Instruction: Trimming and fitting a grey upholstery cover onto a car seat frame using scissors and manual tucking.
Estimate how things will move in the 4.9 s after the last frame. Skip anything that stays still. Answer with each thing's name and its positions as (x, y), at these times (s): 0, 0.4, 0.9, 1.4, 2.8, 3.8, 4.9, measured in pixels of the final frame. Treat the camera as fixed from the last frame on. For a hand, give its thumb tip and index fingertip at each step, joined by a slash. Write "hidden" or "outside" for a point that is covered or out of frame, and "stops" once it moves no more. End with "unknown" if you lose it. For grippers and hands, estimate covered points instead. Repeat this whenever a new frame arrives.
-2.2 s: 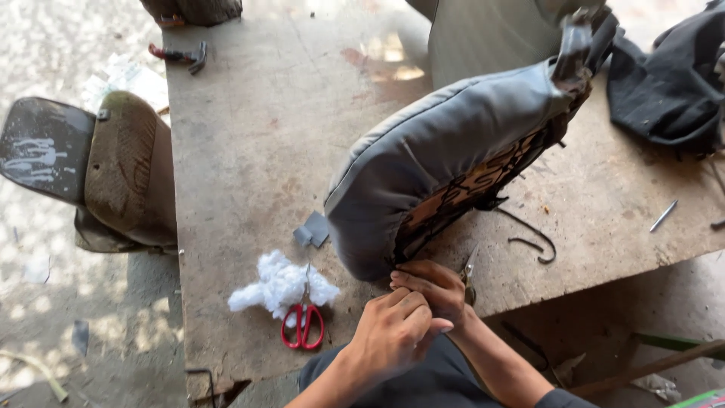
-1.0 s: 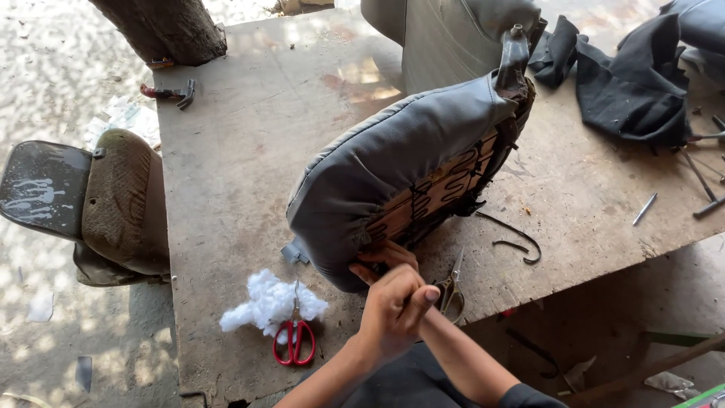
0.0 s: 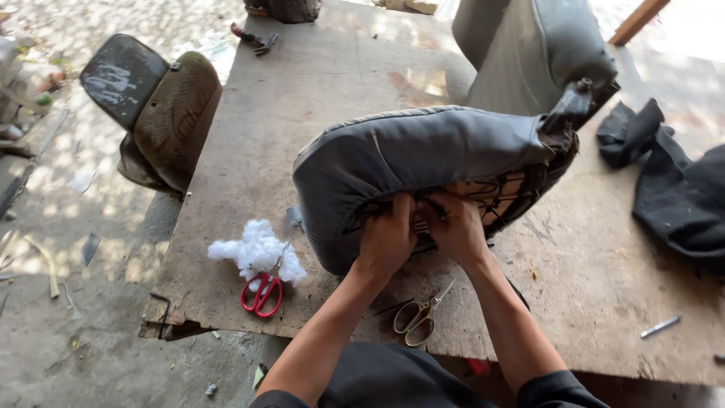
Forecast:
left hand: (403, 216)/(409, 198) (361, 259)/(361, 254) (382, 257)/(383, 241) (401, 232)/(414, 209) (409, 220)/(416, 230) (387, 245)/(385, 251) (380, 229)/(381, 222)
right hand: (423, 195)/(420, 201) (418, 225)/(420, 229) (419, 220)/(415, 237) (420, 220)/(416, 226) (409, 213)/(399, 220) (388, 229)/(383, 226) (398, 216)/(394, 226)

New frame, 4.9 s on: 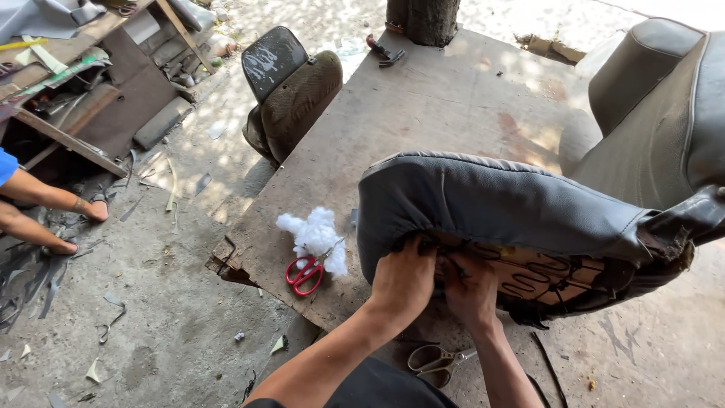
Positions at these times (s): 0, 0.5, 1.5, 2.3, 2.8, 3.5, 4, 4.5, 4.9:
left hand: (425, 260)/(428, 254) (428, 268)/(427, 260) (463, 266)/(447, 268) (437, 271)/(430, 267) (428, 266)/(426, 253) (426, 260)/(427, 256) (418, 277)/(426, 266) (367, 324)/(366, 319) (357, 335)/(360, 329)
right hand: (447, 254)/(439, 263) (448, 255)/(438, 262) (448, 270)/(446, 278) (443, 266)/(436, 265) (436, 259)/(425, 249) (442, 259)/(432, 259) (450, 259)/(443, 256) (434, 256)/(447, 251) (475, 308)/(480, 302)

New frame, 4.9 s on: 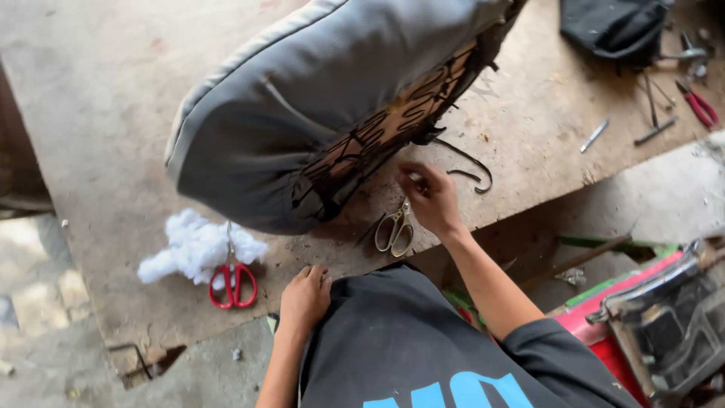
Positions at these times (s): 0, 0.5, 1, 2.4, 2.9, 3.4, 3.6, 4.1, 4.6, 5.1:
short black rubber strip: (464, 173) (464, 173) (464, 173) (464, 173) (464, 173) (451, 174) (406, 207) (353, 211) (341, 179) (345, 177)
thin black tie strip: (369, 230) (367, 226) (356, 219) (352, 193) hidden hidden hidden hidden hidden hidden
left hand: (329, 280)/(325, 271) (373, 235)/(363, 223) (345, 218)/(339, 207) (328, 193)/(326, 177) (355, 232)/(350, 223) (385, 217)/(376, 204) (409, 208)/(404, 201) (328, 209)/(331, 189) (332, 193)/(327, 181) (327, 170)/(328, 167)
right hand: (397, 174)/(397, 165) (405, 206)/(406, 195) (366, 176)/(356, 145) (350, 179)/(331, 168) (392, 169)/(386, 162) (458, 179)/(461, 176) (413, 212)/(408, 208) (365, 212)/(360, 209) (359, 167)/(355, 147) (346, 162)/(352, 180)

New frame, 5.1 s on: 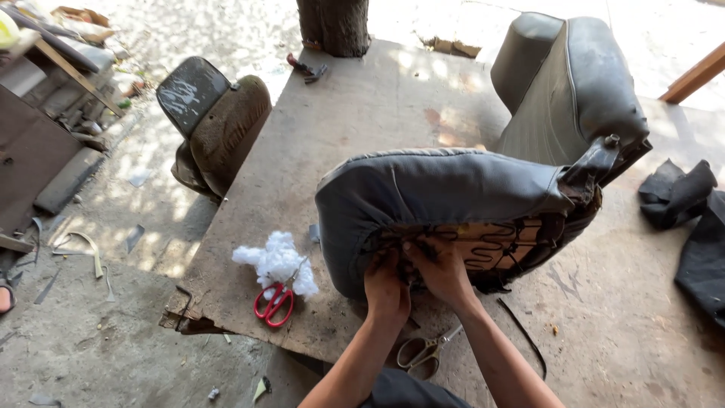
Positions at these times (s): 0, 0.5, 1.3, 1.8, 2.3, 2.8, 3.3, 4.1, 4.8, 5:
short black rubber strip: (402, 256) (408, 290) (364, 340) stops
left hand: (394, 251)/(395, 249) (403, 281)/(406, 278) (432, 321)/(435, 326) (400, 295)/(401, 287) (395, 248)/(404, 230) (392, 253)/(397, 240) (388, 246)/(400, 238) (374, 267)/(401, 248) (406, 263)/(407, 255) (402, 263)/(403, 248)
right hand: (408, 241)/(405, 256) (446, 269)/(442, 257) (477, 342)/(476, 334) (423, 300)/(428, 282) (409, 240)/(403, 227) (401, 237)/(390, 244) (401, 235)/(398, 254) (400, 249)/(395, 243) (410, 257)/(399, 243) (399, 251)/(398, 243)

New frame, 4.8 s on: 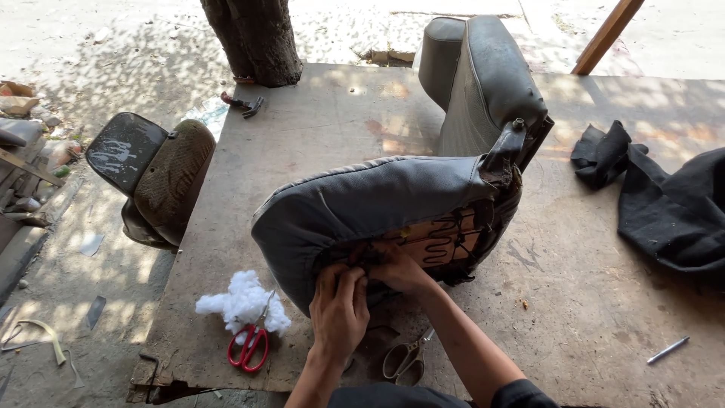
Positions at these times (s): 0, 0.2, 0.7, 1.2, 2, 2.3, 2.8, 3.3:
left hand: (362, 281)/(361, 274) (359, 282)/(357, 267) (357, 280)/(344, 262) (355, 282)/(338, 262) (348, 278)/(348, 267) (353, 275)/(347, 268) (358, 282)/(357, 271) (357, 281)/(361, 270)
right hand: (367, 274)/(354, 262) (355, 271)/(353, 263) (354, 265)/(353, 259) (353, 263)/(352, 258) (355, 267)/(357, 261) (356, 263)/(356, 262) (363, 271)/(364, 266) (364, 270)/(366, 263)

